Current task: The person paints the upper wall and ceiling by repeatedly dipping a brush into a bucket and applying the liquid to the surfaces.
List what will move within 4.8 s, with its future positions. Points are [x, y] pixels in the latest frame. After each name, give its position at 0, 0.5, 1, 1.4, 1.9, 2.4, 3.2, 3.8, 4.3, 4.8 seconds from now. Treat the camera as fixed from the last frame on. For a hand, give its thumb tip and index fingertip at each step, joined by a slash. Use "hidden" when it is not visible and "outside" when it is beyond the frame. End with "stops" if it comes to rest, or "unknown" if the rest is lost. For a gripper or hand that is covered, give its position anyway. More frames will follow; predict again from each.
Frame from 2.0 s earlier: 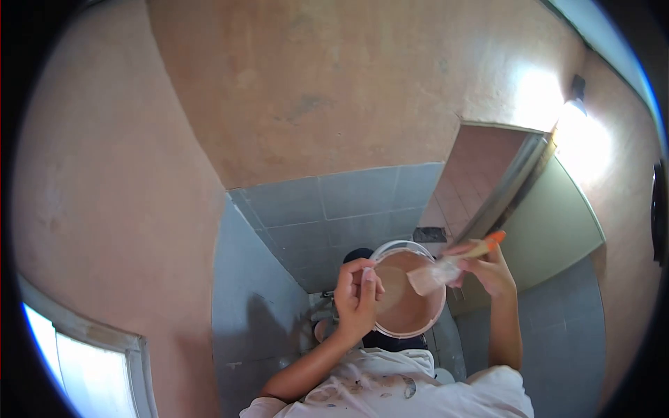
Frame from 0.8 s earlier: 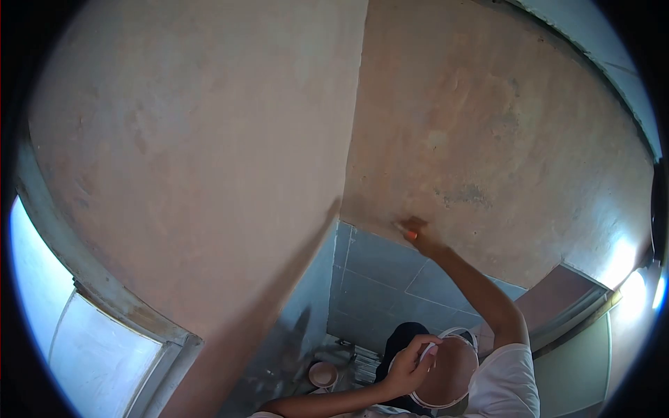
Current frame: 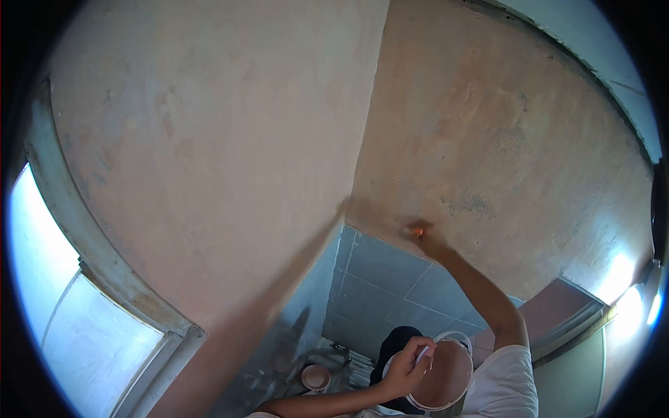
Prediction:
paintbrush with orange-tipped handle: [415, 231] [413, 204] [398, 222] [385, 249] [436, 180] [486, 101] [452, 116] [447, 108] [461, 87] [463, 190]
left hand: [431, 352]/[432, 344] [432, 352]/[433, 345] [425, 350]/[427, 341] [421, 351]/[421, 342] [421, 349]/[422, 344] [422, 348]/[424, 341] [416, 345]/[417, 339] [413, 344]/[414, 338] [411, 341]/[412, 337] [414, 350]/[415, 344]
right hand: [409, 234]/[407, 227] [414, 206]/[413, 195] [400, 228]/[397, 216] [386, 252]/[382, 245] [435, 186]/[433, 170] [484, 104]/[479, 87] [450, 120]/[448, 103] [448, 113]/[441, 98] [455, 91]/[453, 75] [459, 194]/[454, 180]

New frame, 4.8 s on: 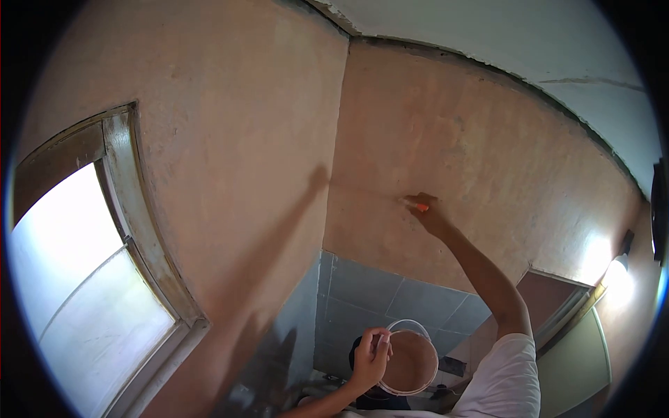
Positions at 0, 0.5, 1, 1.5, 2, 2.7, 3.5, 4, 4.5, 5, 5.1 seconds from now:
small white paint bucket: [406, 362] [430, 375] [452, 384] [450, 383] [440, 378] [421, 359] [425, 360] [430, 362] [435, 363] stops
paintbrush with orange-tipped handle: [414, 205] [451, 355] [462, 374] [492, 381] [537, 320] [497, 110] [525, 101] [540, 113] [504, 96] [557, 122] [530, 110]
left hand: [387, 337]/[387, 333] [410, 351]/[411, 343] [435, 360]/[433, 350] [438, 357]/[438, 348] [427, 351]/[427, 343] [394, 336]/[398, 330] [397, 335]/[399, 329] [402, 337]/[402, 332] [408, 339]/[408, 333] [414, 340]/[415, 334] [413, 340]/[414, 334]
right hand: [412, 209]/[406, 198] [449, 363]/[445, 357] [463, 379]/[460, 375] [497, 380]/[493, 377] [542, 317]/[537, 311] [495, 105]/[496, 100] [524, 95]/[524, 95] [539, 105]/[539, 105] [501, 90]/[502, 89] [562, 121]/[561, 117] [530, 107]/[528, 104]

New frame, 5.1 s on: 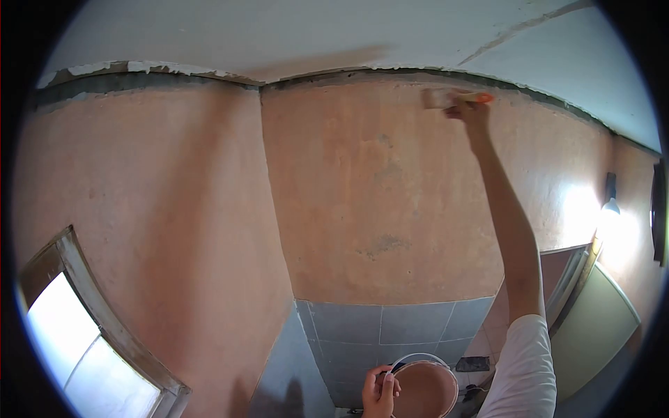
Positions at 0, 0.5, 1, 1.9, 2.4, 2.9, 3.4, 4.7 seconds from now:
small white paint bucket: [423, 392] [410, 386] [406, 382] [393, 383] [390, 387] [383, 387] [382, 384] [377, 387]
paintbrush with orange-tipped handle: [455, 98] [343, 163] [330, 146] [315, 158] [325, 254] [340, 241] [343, 192] [348, 298]
left hand: [389, 374]/[391, 367] [376, 370]/[379, 364] [373, 368]/[377, 362] [362, 369]/[365, 363] [359, 371]/[362, 365] [357, 369]/[359, 364] [355, 369]/[357, 363] [347, 372]/[348, 368]
right hand: [453, 95]/[451, 92] [343, 166]/[343, 164] [331, 151]/[327, 148] [310, 158]/[317, 160] [325, 255]/[324, 253] [344, 247]/[339, 245] [347, 196]/[338, 186] [348, 304]/[341, 297]

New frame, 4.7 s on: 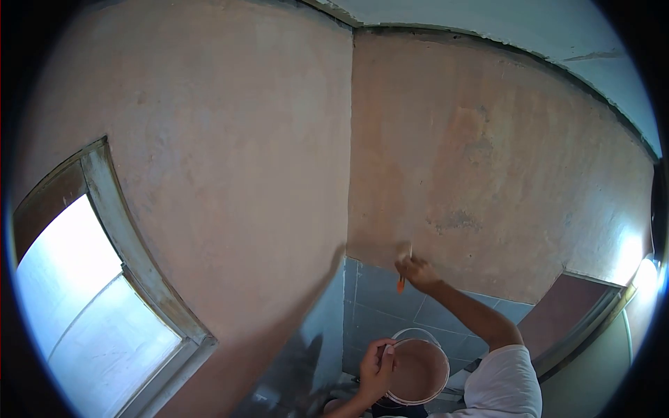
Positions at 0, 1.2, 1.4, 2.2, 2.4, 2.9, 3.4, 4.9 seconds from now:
small white paint bucket: [416, 371] [460, 395] [467, 401] [467, 396] [464, 396] [465, 396] [470, 395] [471, 401]
paintbrush with orange-tipped handle: [405, 268] [465, 386] [454, 394] [482, 385] [477, 386] [492, 380] [505, 388] [506, 395]
left hand: [391, 349]/[393, 343] [441, 372]/[443, 366] [450, 378]/[452, 373] [454, 373]/[457, 367] [455, 372]/[458, 365] [455, 371]/[459, 365] [461, 371]/[464, 366] [460, 374]/[465, 368]
right hand: [403, 273]/[398, 265] [469, 391]/[463, 383] [453, 399]/[453, 392] [483, 392]/[480, 383] [479, 392]/[480, 384] [496, 381]/[494, 377] [514, 385]/[510, 384] [518, 389]/[515, 393]

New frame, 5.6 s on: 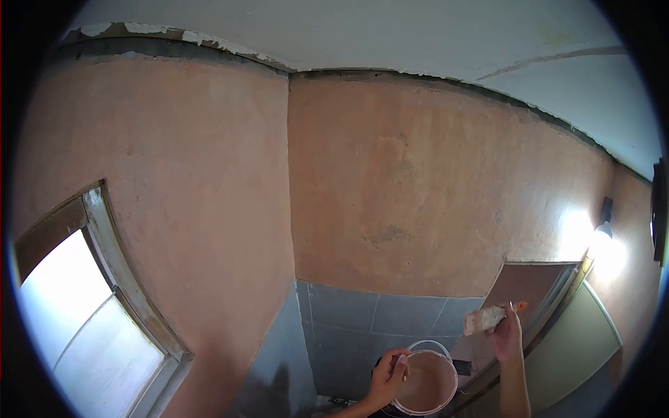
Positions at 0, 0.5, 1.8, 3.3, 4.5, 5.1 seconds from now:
small white paint bucket: [424, 381] [416, 371] [411, 366] [397, 369] stops
paintbrush with orange-tipped handle: [493, 317] [420, 157] [386, 164] [364, 198] [375, 277] [373, 273]
left hand: [404, 359]/[408, 354] [391, 354]/[397, 349] [385, 350]/[391, 348] [375, 349]/[379, 345] stops
right hand: [512, 306]/[502, 307] [415, 159]/[413, 154] [380, 169]/[379, 161] [365, 201]/[361, 197] [374, 280]/[371, 278] [370, 269]/[366, 267]

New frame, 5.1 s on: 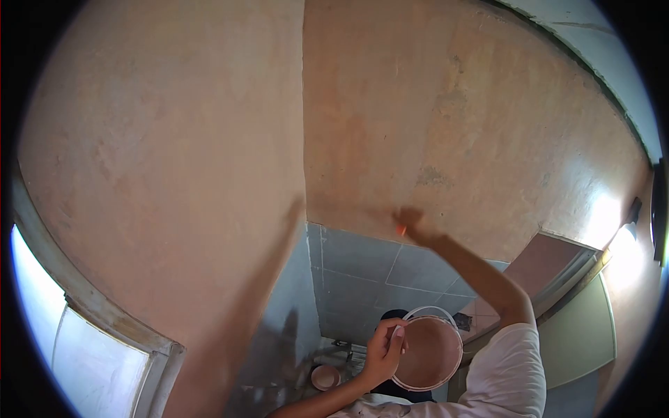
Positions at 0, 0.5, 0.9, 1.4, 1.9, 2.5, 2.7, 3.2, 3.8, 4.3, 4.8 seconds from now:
paintbrush with orange-tipped handle: [401, 224] [391, 232] [385, 239] [382, 236] [397, 231] [397, 255] [408, 234] [402, 250] [443, 100] [461, 56] [439, 172]
right hand: [398, 218]/[394, 215] [389, 234]/[388, 232] [384, 242]/[379, 238] [380, 236]/[374, 231] [398, 234]/[393, 225] [400, 260]/[394, 253] [405, 235]/[402, 225] [402, 251]/[398, 243] [441, 104]/[435, 92] [458, 56]/[452, 44] [441, 176]/[436, 164]

